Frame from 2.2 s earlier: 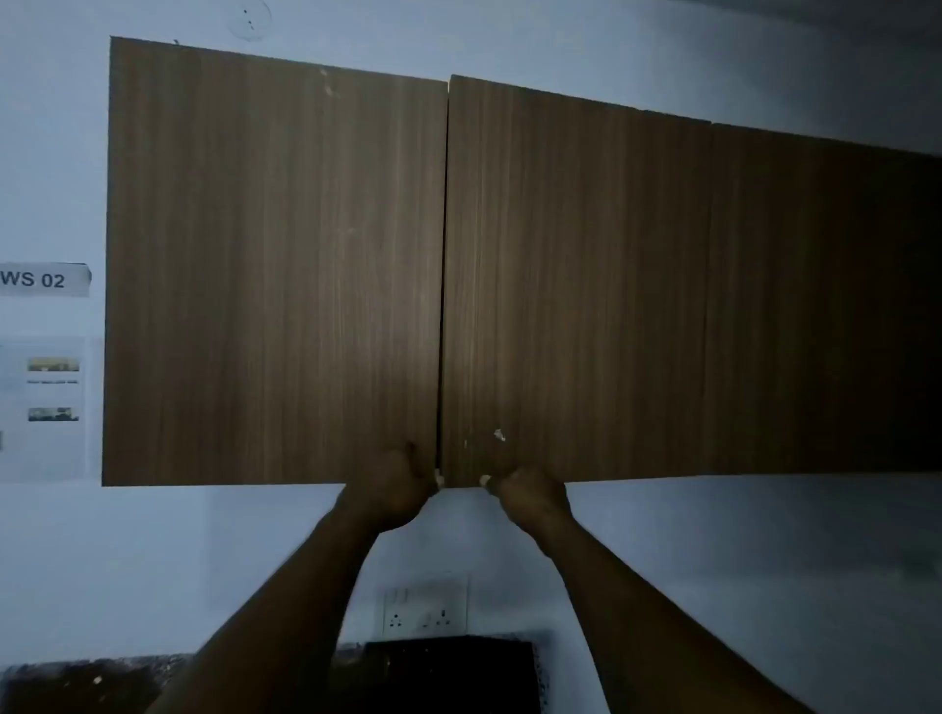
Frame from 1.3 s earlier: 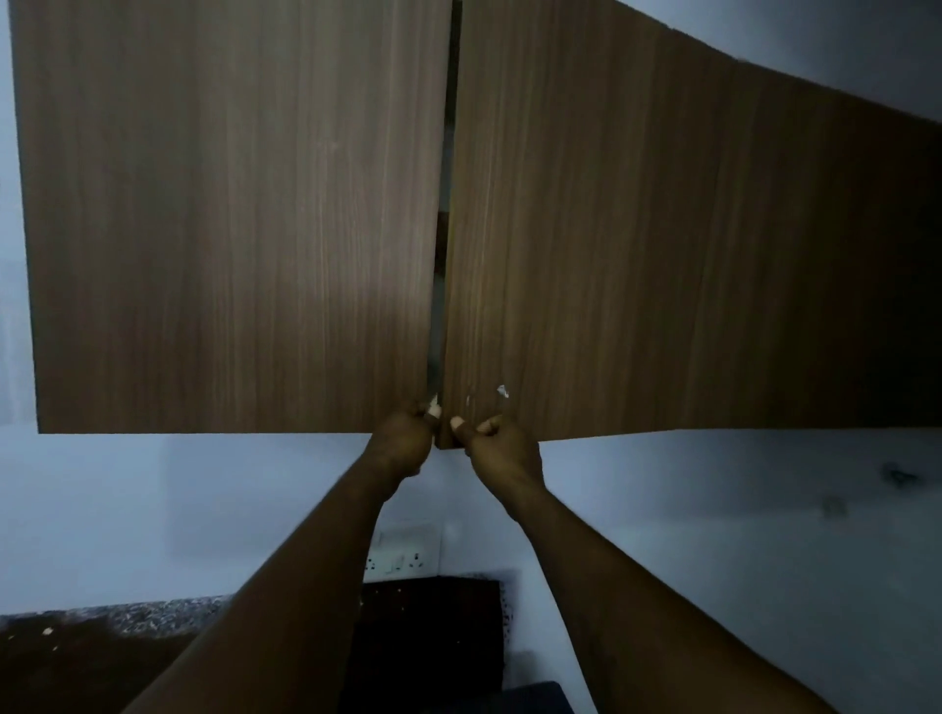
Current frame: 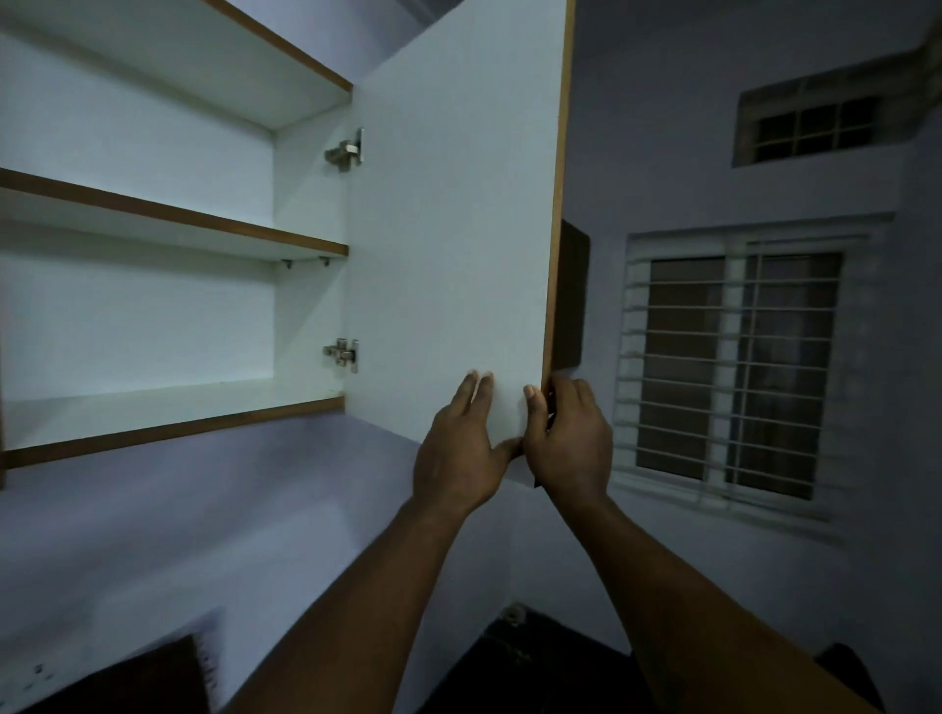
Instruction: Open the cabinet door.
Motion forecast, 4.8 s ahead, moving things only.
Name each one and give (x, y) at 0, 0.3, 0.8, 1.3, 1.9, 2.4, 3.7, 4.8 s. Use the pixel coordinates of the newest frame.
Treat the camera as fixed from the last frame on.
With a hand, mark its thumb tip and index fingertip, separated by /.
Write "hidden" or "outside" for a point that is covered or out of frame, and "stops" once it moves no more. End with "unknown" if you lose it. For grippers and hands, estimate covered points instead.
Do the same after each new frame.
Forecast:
wooden cabinet door: (453, 221) (470, 235) (476, 244) (371, 301) stops
left hand: (523, 434)/(482, 368) (540, 443)/(525, 371) (504, 426)/(501, 369) (167, 438)/(170, 416) (48, 450)/outside outside unknown
right hand: (537, 387)/(543, 392) (573, 388)/(577, 388) (538, 379)/(557, 359) (280, 412)/(276, 415) outside/(7, 490) outside unknown

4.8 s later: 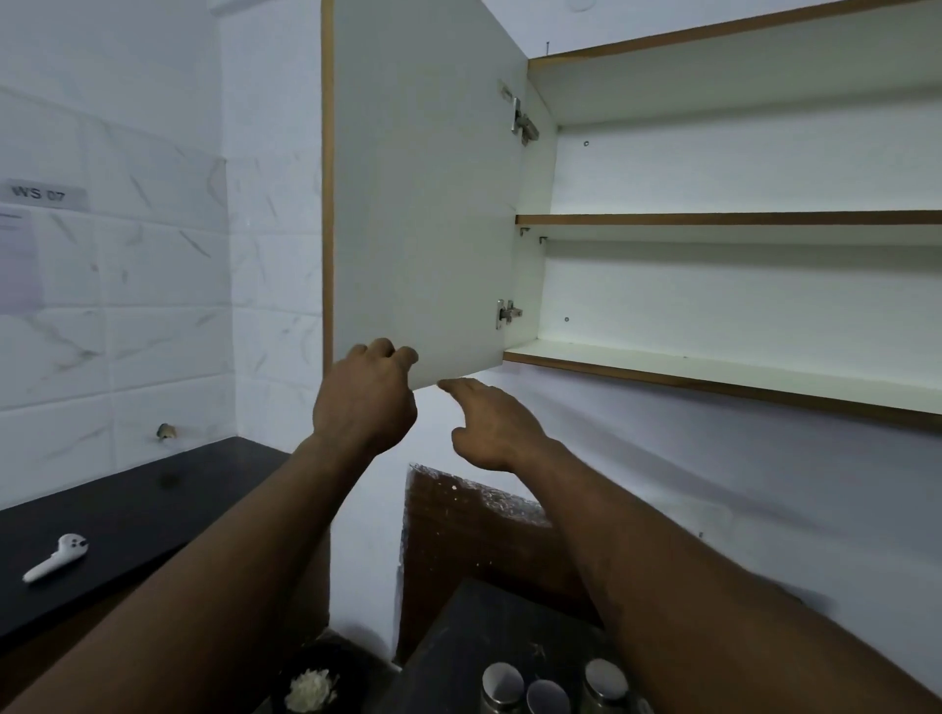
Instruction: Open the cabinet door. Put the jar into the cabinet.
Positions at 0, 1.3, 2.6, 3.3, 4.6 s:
wooden cabinet door: (424, 191) (537, 249) hidden hidden hidden
grey-lidded jar of tan powder: hidden hidden outside outside (912, 486)
left hand: (395, 383)/(407, 352) (816, 457)/(786, 400) outside outside (911, 503)/(876, 441)
right hand: (463, 432)/(443, 376) (886, 468)/(885, 424) outside outside (884, 518)/outside

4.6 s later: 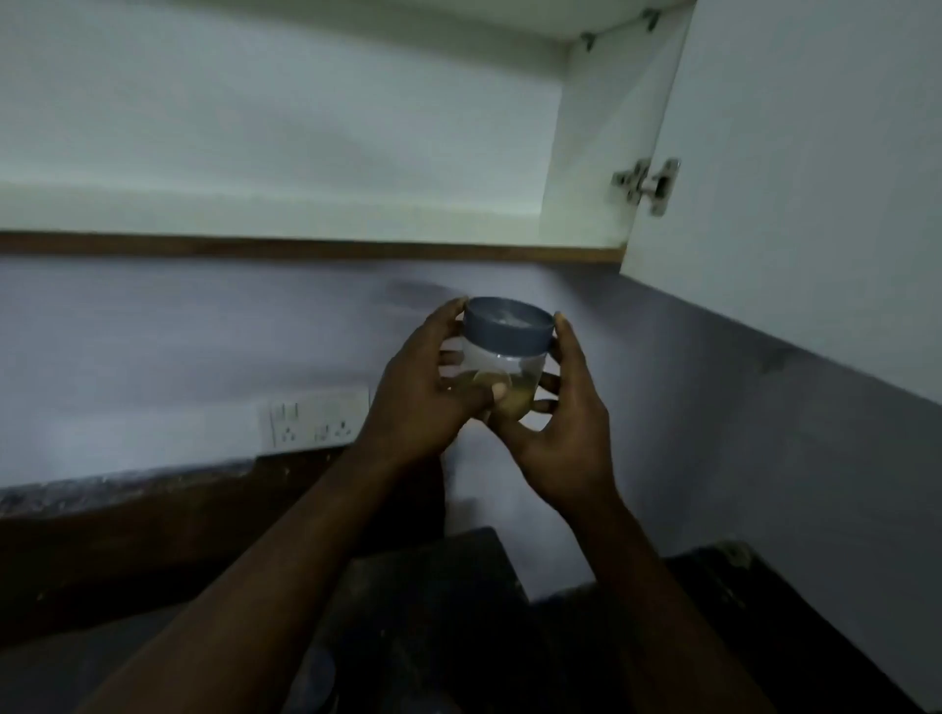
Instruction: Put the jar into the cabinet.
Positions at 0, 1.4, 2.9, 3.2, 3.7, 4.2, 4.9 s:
grey-lidded jar of tan powder: (505, 358) (571, 195) hidden hidden hidden (569, 191) (569, 191)
grey-lidded jar of tan powder: hidden hidden outside outside (445, 688) (460, 480) (494, 161)
left hand: (505, 380)/(468, 300) (579, 207)/(540, 191) outside/(422, 670) outside/(421, 670) (461, 713)/(425, 667) (485, 493)/(434, 443) (512, 168)/(457, 141)
right hand: (483, 404)/(559, 320) (572, 221)/(586, 204) outside/(457, 708) outside/(461, 711) outside/(470, 644) (448, 506)/(499, 439) (494, 193)/(531, 166)

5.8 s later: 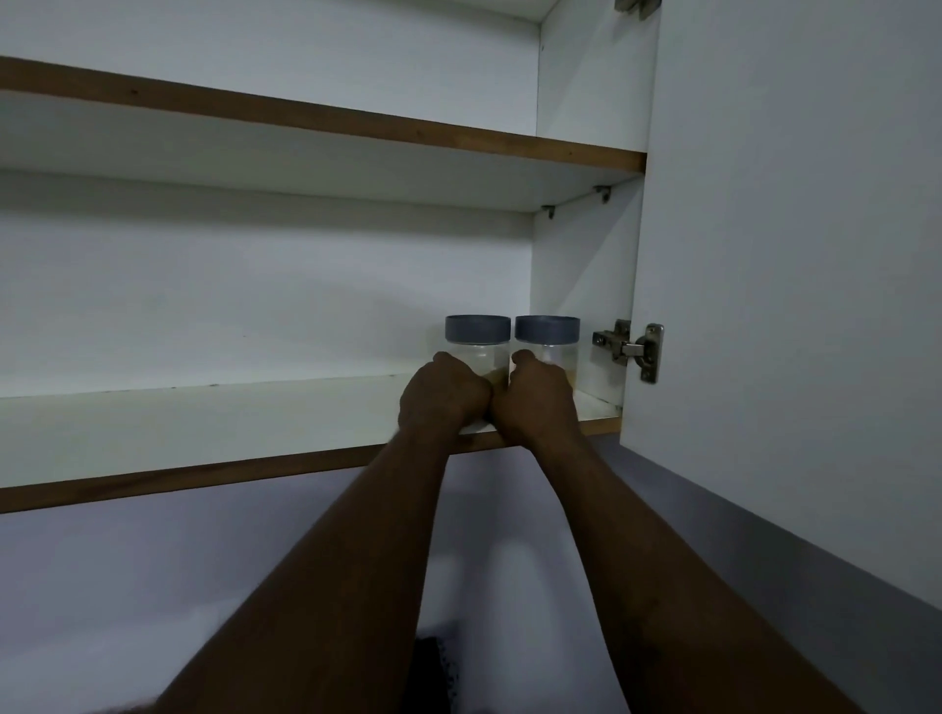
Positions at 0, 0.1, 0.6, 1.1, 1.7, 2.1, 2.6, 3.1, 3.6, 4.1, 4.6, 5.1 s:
steel-lidded jar of dark spice: outside outside outside outside outside outside outside outside (383, 376) (400, 360) stops
left hand: (493, 378)/(456, 372) (490, 378)/(444, 371) (446, 470)/(444, 463) outside outside outside outside outside/(275, 652) (383, 386)/(335, 342) (410, 388)/(369, 360) (407, 392)/(376, 369) (363, 470)/(376, 452)
right hand: (501, 390)/(511, 379) (499, 392)/(513, 369) (447, 496)/(451, 480) outside outside outside outside outside/(412, 630) (384, 374)/(428, 333) (416, 395)/(424, 375) (423, 392)/(434, 388) (384, 472)/(374, 467)

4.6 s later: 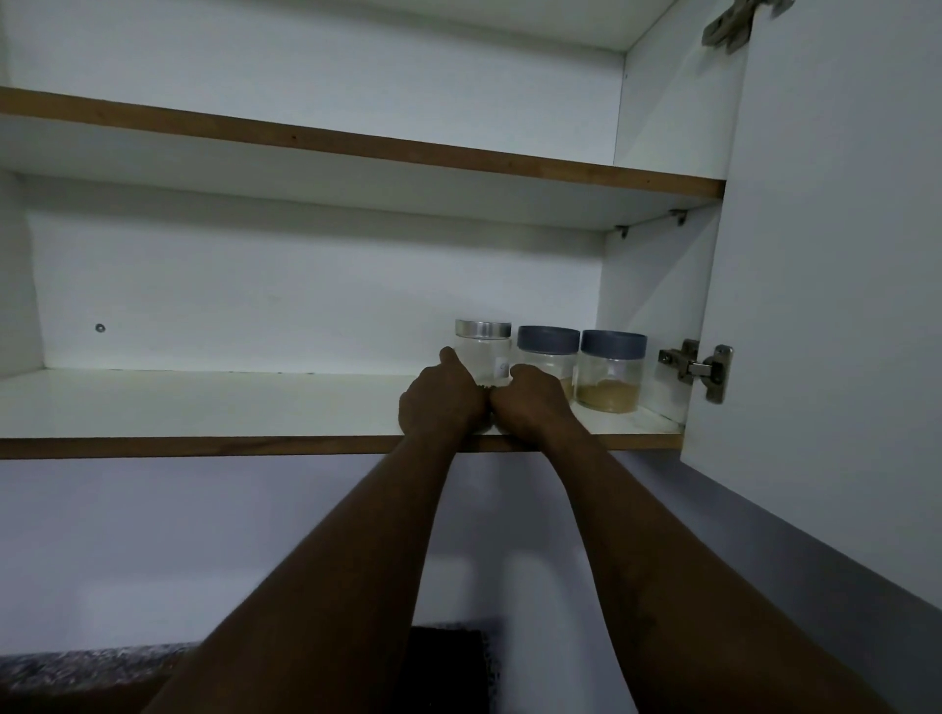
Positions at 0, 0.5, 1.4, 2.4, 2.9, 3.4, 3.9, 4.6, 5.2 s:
steel-lidded jar of brown pieces: outside outside outside outside outside (343, 388) (400, 361) (418, 357) (418, 353)
left hand: (478, 392)/(452, 369) (442, 454)/(455, 438) outside outside outside (344, 405)/(306, 361) (409, 368)/(371, 368) (409, 373)/(365, 361) (181, 685)/(192, 684)
right hand: (493, 393)/(502, 390) (460, 457)/(453, 451) outside outside outside (335, 426)/(383, 370) (402, 378)/(428, 364) (411, 385)/(435, 376) (191, 707)/(200, 689)

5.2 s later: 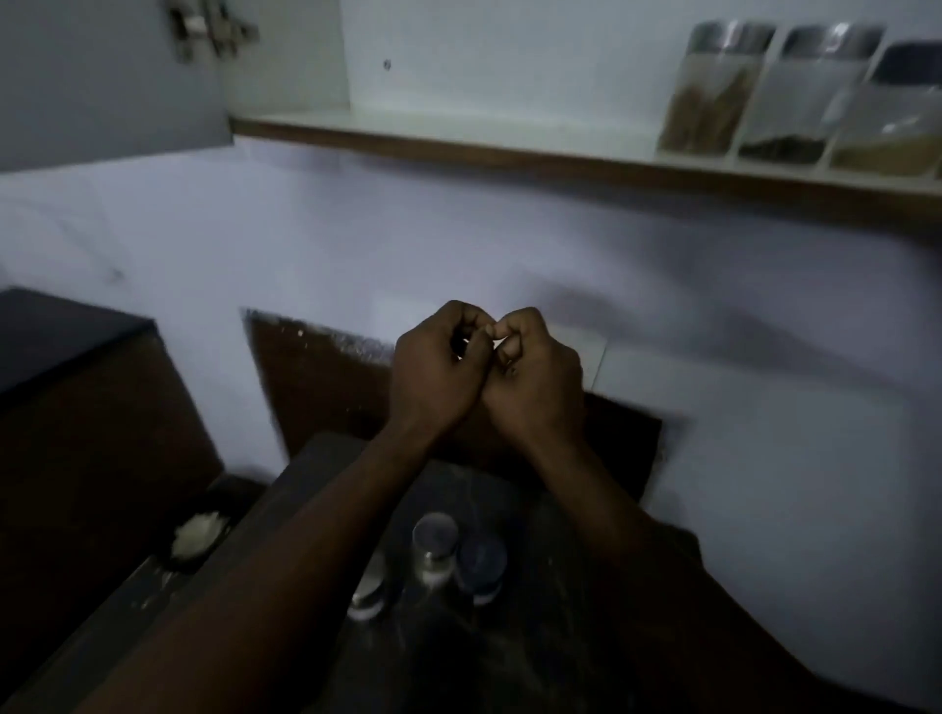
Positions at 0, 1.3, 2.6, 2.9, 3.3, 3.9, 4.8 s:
steel-lidded jar of orange powder: hidden (256, 656) (613, 32) (613, 73) (625, 75) (594, 68) hidden
left hand: (484, 332)/(491, 333) (287, 673)/(275, 623) (599, 44)/(579, 26) (606, 95)/(577, 84) (624, 101)/(589, 121) (523, 180)/(528, 182) (295, 593)/(292, 531)
right hand: (488, 349)/(495, 339) outside/(298, 646) (592, 52)/(662, 29) (604, 112)/(651, 74) (607, 140)/(636, 121) (537, 190)/(539, 186) (279, 603)/(319, 562)

